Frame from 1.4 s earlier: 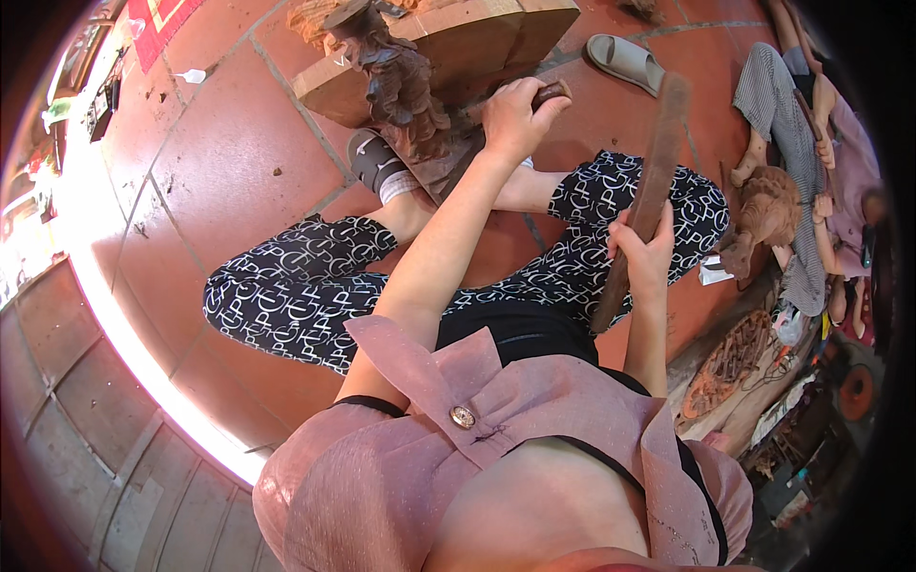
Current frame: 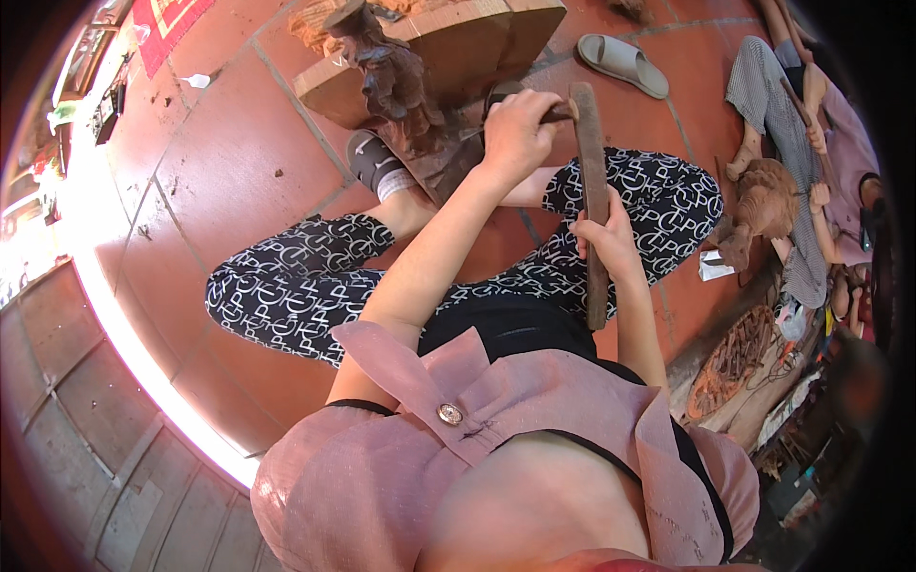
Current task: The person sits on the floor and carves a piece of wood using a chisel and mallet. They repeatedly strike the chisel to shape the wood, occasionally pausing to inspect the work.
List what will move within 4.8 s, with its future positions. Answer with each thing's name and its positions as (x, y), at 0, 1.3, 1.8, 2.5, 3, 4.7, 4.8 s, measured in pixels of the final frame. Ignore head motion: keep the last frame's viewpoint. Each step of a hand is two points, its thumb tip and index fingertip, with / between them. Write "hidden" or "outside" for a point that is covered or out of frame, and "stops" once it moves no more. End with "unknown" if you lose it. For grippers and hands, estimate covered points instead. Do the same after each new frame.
long wooden mallet: (594, 200) (604, 223) (590, 201) (587, 193) (593, 224) (592, 211) (592, 211)
wood-handled chisel: (532, 113) (526, 174) (477, 215) (472, 194) (482, 209) (483, 200) (483, 200)
left hand: (558, 125)/(557, 104) (538, 178)/(556, 169) (486, 218)/(495, 205) (493, 188)/(491, 178) (505, 206)/(494, 196) (498, 194)/(495, 186) (499, 193)/(494, 185)
right hand: (574, 226)/(586, 185) (582, 252)/(599, 216) (602, 235)/(616, 200) (612, 181)/(610, 167) (607, 189)/(601, 178) (618, 181)/(614, 167) (617, 183)/(614, 168)

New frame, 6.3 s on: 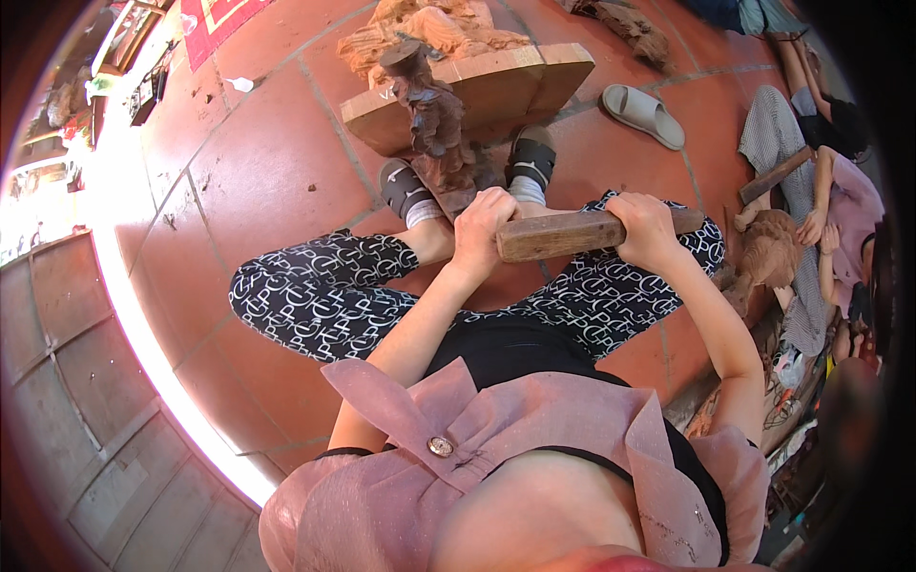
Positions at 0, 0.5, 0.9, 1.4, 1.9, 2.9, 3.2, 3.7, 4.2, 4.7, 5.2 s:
long wooden mallet: (593, 232) (592, 231) (589, 238) (591, 239) (587, 242) (587, 262) (592, 232) (590, 258) (597, 272) (719, 214) (695, 317)
wood-handled chisel: (490, 222) (492, 223) (492, 224) (493, 227) (501, 225) (502, 235) (498, 221) (504, 228) (509, 234) (553, 244) (493, 203)
left hand: (515, 225)/(511, 218) (513, 228)/(508, 221) (511, 231)/(504, 222) (508, 228)/(504, 219) (514, 228)/(508, 224) (515, 230)/(510, 221) (511, 222)/(506, 216) (528, 258)/(521, 249) (513, 231)/(512, 222) (551, 245)/(555, 234) (491, 220)/(490, 188)
right hand: (617, 231)/(612, 217) (617, 227)/(610, 216) (613, 234)/(608, 221) (615, 229)/(610, 221) (610, 236)/(605, 224) (611, 241)/(608, 230) (617, 229)/(610, 215) (618, 246)/(611, 231) (616, 249)/(611, 238) (710, 228)/(728, 207) (709, 258)/(725, 244)

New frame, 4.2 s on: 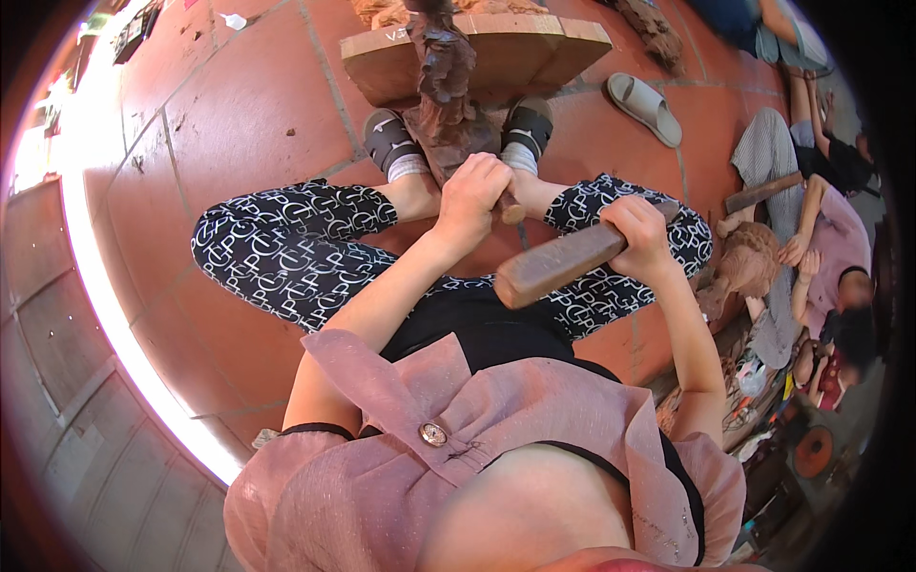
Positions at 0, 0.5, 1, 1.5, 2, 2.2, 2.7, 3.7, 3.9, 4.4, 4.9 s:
long wooden mallet: (587, 252) (715, 215) (669, 312) hidden hidden hidden hidden hidden hidden hidden hidden
wood-handled chisel: (499, 200) (537, 219) (474, 173) (458, 168) (471, 167) (479, 169) (366, 133) hidden hidden hidden hidden
dark carved wooden statue: (447, 79) (447, 79) (447, 79) (447, 79) (447, 79) (447, 79) (488, 100) (313, 204) (226, 173) (181, 155) (166, 170)
left hand: (503, 198)/(504, 187) (542, 217)/(549, 206) (479, 185)/(482, 152) (455, 178)/(471, 149) (467, 179)/(483, 149) (474, 180)/(483, 157) (378, 139)/(381, 107) (55, 115)/(59, 141) unknown
right hand: (608, 232)/(607, 219) (703, 227)/(726, 210) (691, 257)/(708, 247) (541, 209)/(551, 194) (632, 98)/(630, 81) (586, 20)/outside (539, 53)/(500, 20) (296, 167)/(283, 120) (184, 157)/(180, 114) (131, 145)/(136, 109) (120, 147)/(105, 120)

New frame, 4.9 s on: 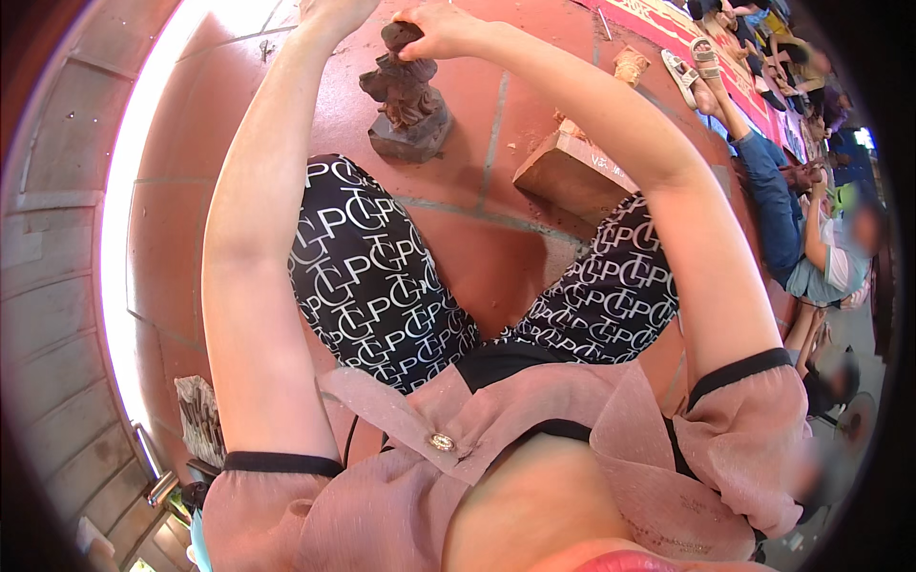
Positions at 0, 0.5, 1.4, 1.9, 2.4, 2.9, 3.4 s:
wood-handled chisel: hidden hidden outside (485, 91) (454, 121) (495, 78) (495, 78)
left hand: outside outside outside (489, 89)/(502, 81) (446, 142)/(460, 121) (542, 99)/(557, 83) (565, 92)/(570, 87)
right hand: (408, 55)/(405, 30) (696, 395)/(652, 400) unknown

